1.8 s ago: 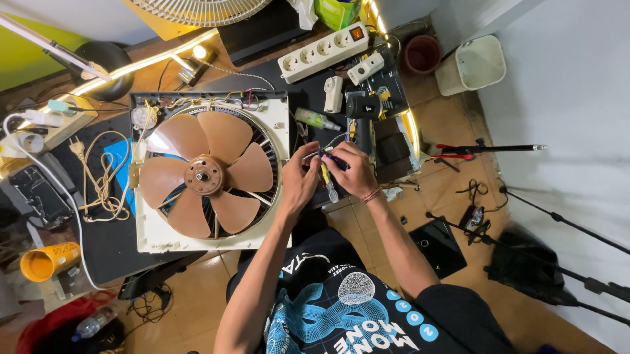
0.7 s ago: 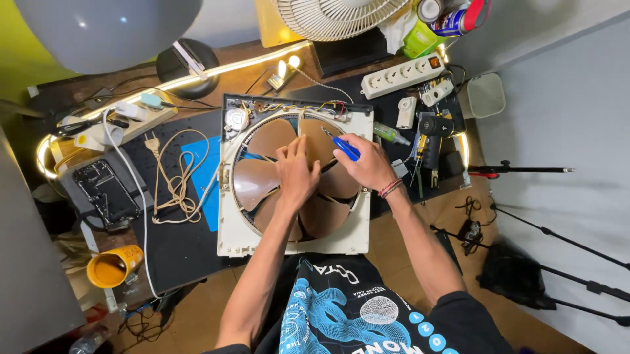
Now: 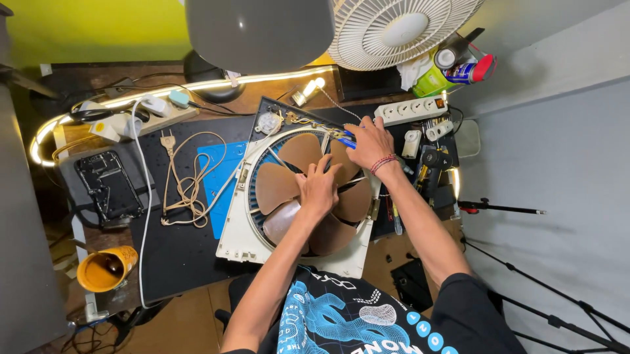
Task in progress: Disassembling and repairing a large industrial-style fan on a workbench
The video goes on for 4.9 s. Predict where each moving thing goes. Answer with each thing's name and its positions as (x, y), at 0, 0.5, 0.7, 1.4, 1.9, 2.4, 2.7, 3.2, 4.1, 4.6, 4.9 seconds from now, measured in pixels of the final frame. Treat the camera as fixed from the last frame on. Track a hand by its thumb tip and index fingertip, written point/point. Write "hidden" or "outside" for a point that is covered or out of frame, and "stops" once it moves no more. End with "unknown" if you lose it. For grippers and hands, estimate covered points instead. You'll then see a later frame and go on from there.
blue-handled cutting pliers: (345, 139) (343, 139) (346, 141) (347, 141) (361, 139) (344, 133) (340, 132) (345, 131) (366, 144) (361, 158) (364, 157)
fan body with brown blades: (309, 194) (307, 193) (307, 193) (304, 193) (309, 192) (308, 192) (307, 191) (307, 191) (308, 191) (320, 190) (323, 188)
left hand: (334, 187)/(340, 167) (334, 192)/(331, 172) (335, 197)/(332, 175) (333, 200)/(335, 172) (334, 201)/(338, 173) (334, 199)/(334, 172) (334, 199)/(335, 172) (334, 198)/(334, 172) (331, 177)/(331, 169) (327, 134)/(330, 134) (327, 130)/(332, 131)
right hand: (350, 147)/(346, 131) (350, 145)/(344, 130) (350, 149)/(348, 131) (343, 149)/(344, 140) (355, 146)/(360, 139) (340, 137)/(348, 134) (338, 137)/(345, 133) (339, 136)/(347, 135) (358, 143)/(361, 138) (350, 157)/(356, 149) (352, 156)/(358, 149)

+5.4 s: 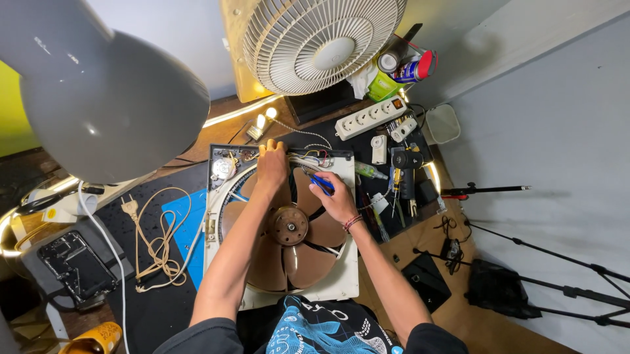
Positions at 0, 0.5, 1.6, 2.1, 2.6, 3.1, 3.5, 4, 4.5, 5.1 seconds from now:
blue-handled cutting pliers: (321, 183) (366, 165) (359, 151) (360, 152) (358, 143) (340, 113) (350, 65) (317, 80) (305, 127) (313, 178)
cream fan grille cover: (325, 47) (325, 47) (334, 93) (335, 94) (333, 89) (335, 65) (326, 33) (312, 21) (312, 54) (312, 54)
left hand: (284, 164)/(282, 152) (290, 156)/(284, 160) (292, 152)/(274, 148) (291, 152)/(279, 150) (280, 125)/(248, 121) (258, 99)/(232, 80) (257, 54)/(226, 24) (224, 59)/(188, 24) (253, 135)/(255, 125) (281, 174)/(283, 169)
right hand: (308, 186)/(315, 175) (357, 165)/(362, 155) (339, 146)/(362, 128) (340, 149)/(359, 132) (336, 139)/(358, 118) (320, 118)/(336, 77) (322, 78)/(328, 43) (301, 94)/(304, 26) (292, 140)/(292, 92) (308, 188)/(307, 167)

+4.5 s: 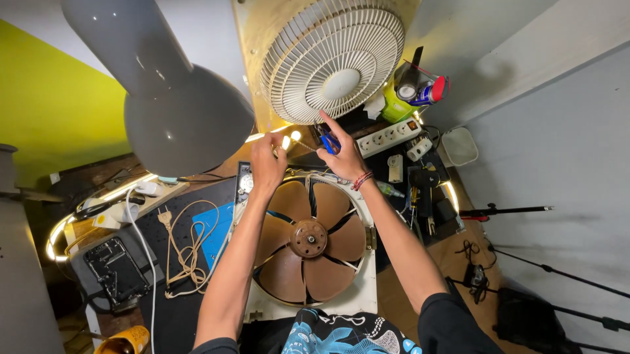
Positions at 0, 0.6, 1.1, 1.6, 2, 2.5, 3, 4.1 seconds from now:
blue-handled cutting pliers: (328, 141) (333, 191) (328, 178) (321, 176) (330, 177) (361, 194) (410, 199) (379, 170)
left hand: (279, 150)/(281, 141) (302, 188)/(304, 184) (300, 189)/(298, 184) (300, 192)/(299, 186) (300, 194)/(299, 187) (310, 187)/(308, 182) (371, 216)/(373, 211) (375, 228)/(376, 224)
right hand: (315, 152)/(316, 110) (328, 201)/(328, 181) (331, 184)/(332, 174) (324, 180)/(324, 173) (332, 184)/(332, 177) (358, 200)/(359, 197) (416, 192)/(407, 188) (388, 165)/(399, 158)

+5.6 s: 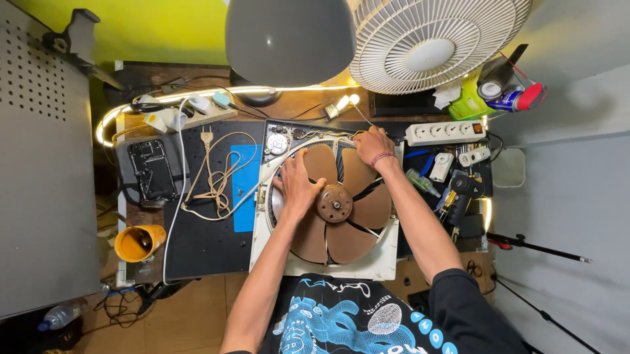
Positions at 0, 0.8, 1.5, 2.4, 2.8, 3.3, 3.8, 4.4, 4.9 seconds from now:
left hand: (323, 182)/(306, 151) (321, 183)/(305, 152) (322, 187)/(304, 156) (323, 185)/(303, 156) (325, 183)/(310, 151) (335, 168)/(335, 146) (331, 166)/(332, 147) (334, 163)/(332, 148) (334, 164)/(327, 153)
right hand: (358, 143)/(353, 143) (353, 144)/(356, 143) (337, 141)/(338, 142) (342, 145)/(338, 146) (342, 140)/(339, 142) (339, 147)/(341, 148) (344, 145)/(340, 145) (343, 143)/(343, 143) (343, 141)/(343, 139)

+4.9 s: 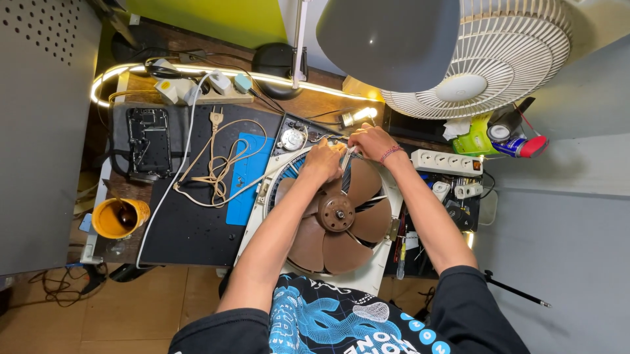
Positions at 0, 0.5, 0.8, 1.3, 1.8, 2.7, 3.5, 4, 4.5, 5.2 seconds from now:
left hand: (344, 172)/(337, 159) (342, 171)/(341, 157) (342, 168)/(340, 157) (349, 155)/(347, 149) (356, 151)/(355, 151) (351, 152)/(348, 152) (355, 155)/(353, 154) (357, 156)/(353, 153) (357, 151)/(354, 153) (336, 157)/(343, 153)
right hand: (355, 150)/(356, 148) (348, 146)/(352, 146) (359, 137)/(358, 137) (383, 165)/(381, 156) (373, 166)/(374, 171) (367, 165)/(372, 174) (368, 169)/(373, 175) (370, 169)/(374, 175) (371, 168)/(374, 175) (375, 171)/(378, 171)

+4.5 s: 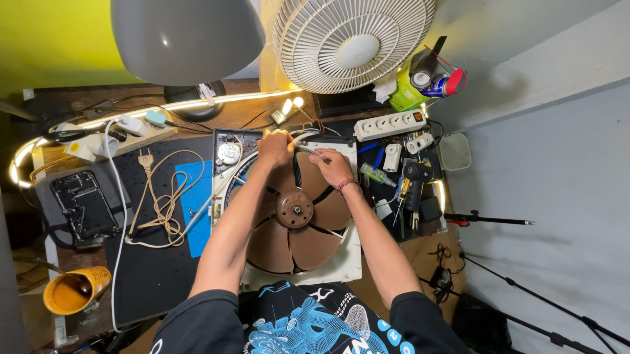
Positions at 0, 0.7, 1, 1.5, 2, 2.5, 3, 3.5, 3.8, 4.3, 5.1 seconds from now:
yellow-handled screwdriver: hidden hidden hidden (391, 224) (391, 218) (415, 219) (440, 217) (415, 203) (404, 211) (304, 252) (238, 237)
left hand: (296, 144)/(295, 147) (278, 157)/(283, 151) (293, 162)/(298, 154) (366, 199)/(373, 197) (374, 221)/(379, 215) (420, 207)/(413, 209) (439, 171)/(439, 178) (426, 203)/(425, 197) (403, 210)/(401, 204) (297, 257)/(297, 249) (219, 203)/(225, 202)
right hand: (309, 156)/(316, 161) (312, 158)/(318, 156) (348, 166)/(353, 160) (398, 210)/(397, 207) (389, 221)/(393, 217) (419, 223)/(420, 220) (450, 222)/(445, 214) (425, 210)/(421, 205) (412, 218)/(409, 211) (312, 252)/(308, 246) (245, 241)/(243, 235)

